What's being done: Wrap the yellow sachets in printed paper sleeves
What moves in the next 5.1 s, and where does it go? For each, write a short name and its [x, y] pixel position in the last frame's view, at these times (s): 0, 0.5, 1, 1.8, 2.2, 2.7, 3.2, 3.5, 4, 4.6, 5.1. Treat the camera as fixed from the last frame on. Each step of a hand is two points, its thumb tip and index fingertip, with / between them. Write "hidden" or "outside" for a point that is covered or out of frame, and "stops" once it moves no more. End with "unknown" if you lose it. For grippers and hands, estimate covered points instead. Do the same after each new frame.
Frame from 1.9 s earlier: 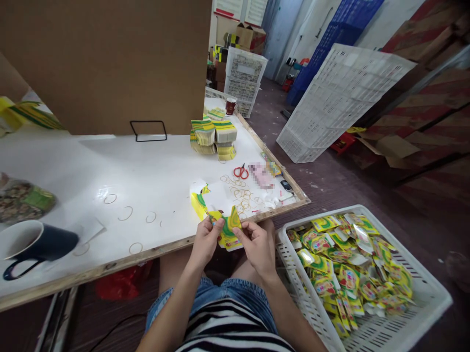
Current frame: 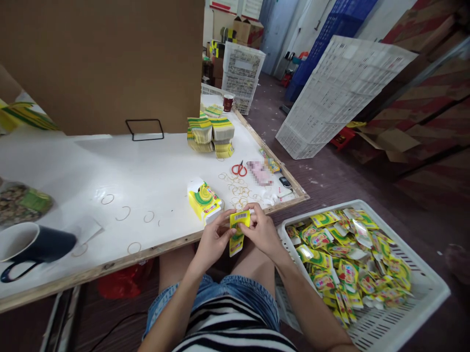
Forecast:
yellow printed paper sleeve: [238, 231] [251, 231] hidden hidden hidden hidden hidden hidden hidden hidden hidden
yellow printed paper sleeve: [205, 198] [205, 198] [205, 197] [219, 220] [223, 220] [231, 237] [235, 238] [235, 232] [234, 230] [252, 227] hidden
left hand: [238, 229]/[237, 211] [237, 225]/[236, 209] [217, 220]/[218, 205] [217, 219]/[220, 210] [222, 219]/[217, 213] [230, 232]/[226, 215] [234, 233]/[231, 211] [235, 230]/[234, 213] [235, 228]/[233, 210] [233, 225]/[233, 208] [218, 223]/[218, 205]
right hand: [241, 225]/[242, 212] [262, 219]/[260, 217] [217, 204]/[219, 202] [225, 224]/[225, 217] [229, 224]/[232, 223] [241, 222]/[237, 211] [245, 216]/[243, 201] [239, 224]/[237, 212] [238, 221]/[239, 209] [263, 215]/[263, 215] [217, 203]/[217, 200]

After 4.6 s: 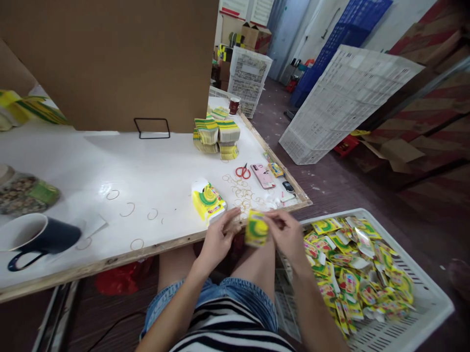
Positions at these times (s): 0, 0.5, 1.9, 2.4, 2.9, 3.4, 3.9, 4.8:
yellow printed paper sleeve: [209, 198] [207, 197] [227, 217] [234, 237] [235, 230] [235, 232] [238, 235] hidden
yellow printed paper sleeve: hidden hidden hidden [215, 198] [215, 198] [215, 198] [215, 198] [227, 199]
left hand: [237, 227]/[237, 210] [221, 224]/[222, 206] [224, 219]/[210, 201] [233, 236]/[228, 215] [235, 229]/[233, 209] [235, 231]/[233, 207] [239, 234]/[237, 211] [213, 211]/[209, 199]
right hand: [267, 218]/[267, 218] [220, 204]/[221, 201] [231, 221]/[235, 217] [241, 216]/[241, 222] [245, 216]/[238, 211] [240, 224]/[240, 210] [243, 217]/[242, 215] [234, 201]/[236, 198]

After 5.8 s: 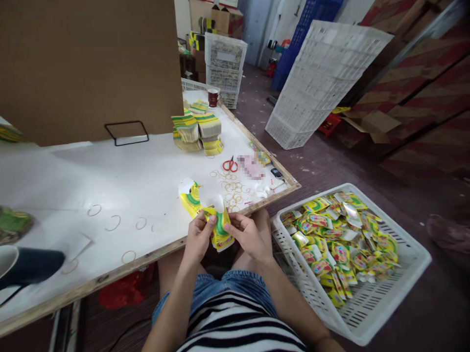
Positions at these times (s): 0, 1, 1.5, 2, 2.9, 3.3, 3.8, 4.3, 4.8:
yellow printed paper sleeve: [219, 227] [223, 226] [222, 218] [231, 237] [229, 229] [235, 234] hidden hidden hidden
yellow printed paper sleeve: hidden [194, 199] [194, 199] [194, 199] [194, 199] [194, 199] [195, 198] [203, 196] [205, 220]
left hand: [216, 216]/[217, 210] [225, 222]/[224, 219] [224, 222]/[210, 206] [231, 236]/[225, 217] [231, 228]/[225, 209] [235, 229]/[230, 213] [213, 216]/[206, 200] [199, 214]/[190, 202] [203, 221]/[210, 210]
right hand: [224, 225]/[222, 220] [228, 215]/[225, 202] [229, 217]/[232, 201] [235, 217]/[236, 223] [233, 219]/[231, 209] [238, 217]/[234, 214] [275, 200]/[276, 193] [217, 199]/[218, 201] [214, 222]/[215, 214]

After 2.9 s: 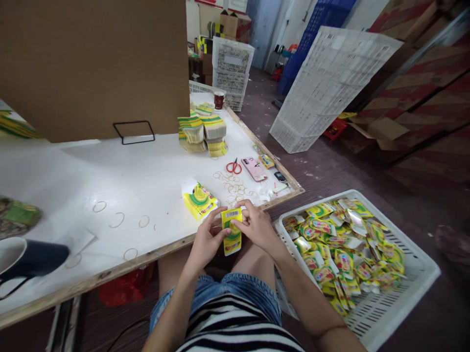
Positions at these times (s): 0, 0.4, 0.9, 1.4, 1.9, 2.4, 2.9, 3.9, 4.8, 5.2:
yellow printed paper sleeve: [200, 198] [200, 198] [199, 198] [207, 196] [208, 220] [216, 216] [223, 231] [233, 230] [227, 232] [229, 230]
left hand: [234, 230]/[228, 210] [238, 231]/[233, 214] [216, 216]/[210, 201] [202, 214]/[194, 201] [206, 221]/[214, 211] [217, 222]/[201, 201] [225, 236]/[219, 212] [231, 230]/[231, 211] [227, 228]/[224, 209] [229, 229]/[228, 210]
right hand: [236, 221]/[235, 210] [241, 218]/[238, 215] [279, 203]/[280, 196] [221, 200]/[222, 202] [217, 223]/[218, 215] [222, 223]/[226, 206] [229, 220]/[227, 209] [236, 221]/[234, 209] [234, 219]/[228, 210] [234, 222]/[231, 209]

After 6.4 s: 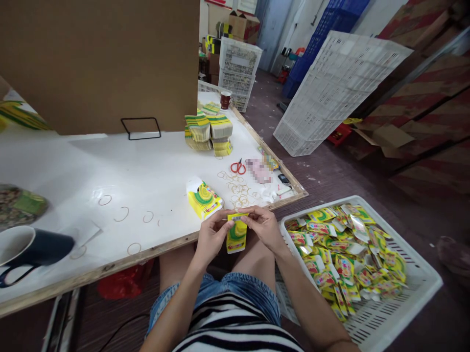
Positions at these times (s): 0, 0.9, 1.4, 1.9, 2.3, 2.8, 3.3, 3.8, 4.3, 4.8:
yellow printed paper sleeve: [204, 198] [215, 201] [219, 221] [224, 215] [231, 233] [231, 225] [233, 226] [237, 232] hidden hidden
yellow printed paper sleeve: hidden hidden hidden hidden [204, 197] [204, 197] [204, 197] [204, 197] [206, 197] [218, 196]
left hand: [235, 223]/[236, 215] [207, 213]/[201, 199] [214, 219]/[219, 211] [224, 221]/[209, 199] [231, 235]/[224, 213] [231, 226]/[227, 209] [234, 226]/[231, 207] [237, 228]/[233, 211] [216, 218]/[216, 205] [203, 212]/[197, 199]
right hand: [239, 217]/[237, 214] [225, 199]/[225, 199] [223, 220]/[223, 212] [228, 219]/[233, 202] [236, 215]/[235, 220] [236, 222]/[233, 208] [235, 220]/[233, 203] [237, 214]/[231, 209] [290, 205]/[291, 197] [231, 199]/[231, 194]

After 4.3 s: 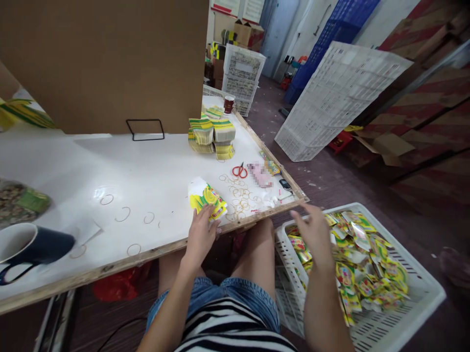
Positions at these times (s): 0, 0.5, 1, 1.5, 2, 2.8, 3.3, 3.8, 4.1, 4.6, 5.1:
yellow printed paper sleeve: [209, 198] [221, 198] [221, 222] [229, 220] [236, 236] [234, 232] [235, 233] [242, 237] hidden hidden hidden
yellow printed paper sleeve: hidden hidden hidden hidden [207, 200] [207, 200] [207, 200] [207, 200] [207, 198] [213, 198] [216, 208]
left hand: [218, 220]/[218, 207] [206, 214]/[199, 201] [218, 221]/[220, 214] [227, 225]/[215, 201] [235, 233]/[226, 207] [234, 230]/[231, 211] [236, 231]/[234, 212] [240, 231]/[238, 216] [219, 221]/[218, 207] [212, 216]/[212, 208] [206, 212]/[203, 198]
right hand: [292, 209]/[293, 202] [233, 202]/[234, 196] [227, 222]/[227, 218] [233, 223]/[237, 202] [242, 214]/[241, 200] [237, 222]/[237, 211] [238, 226]/[240, 214] [250, 220]/[248, 218] [275, 214]/[278, 207] [226, 201]/[228, 195] [227, 215]/[229, 208]

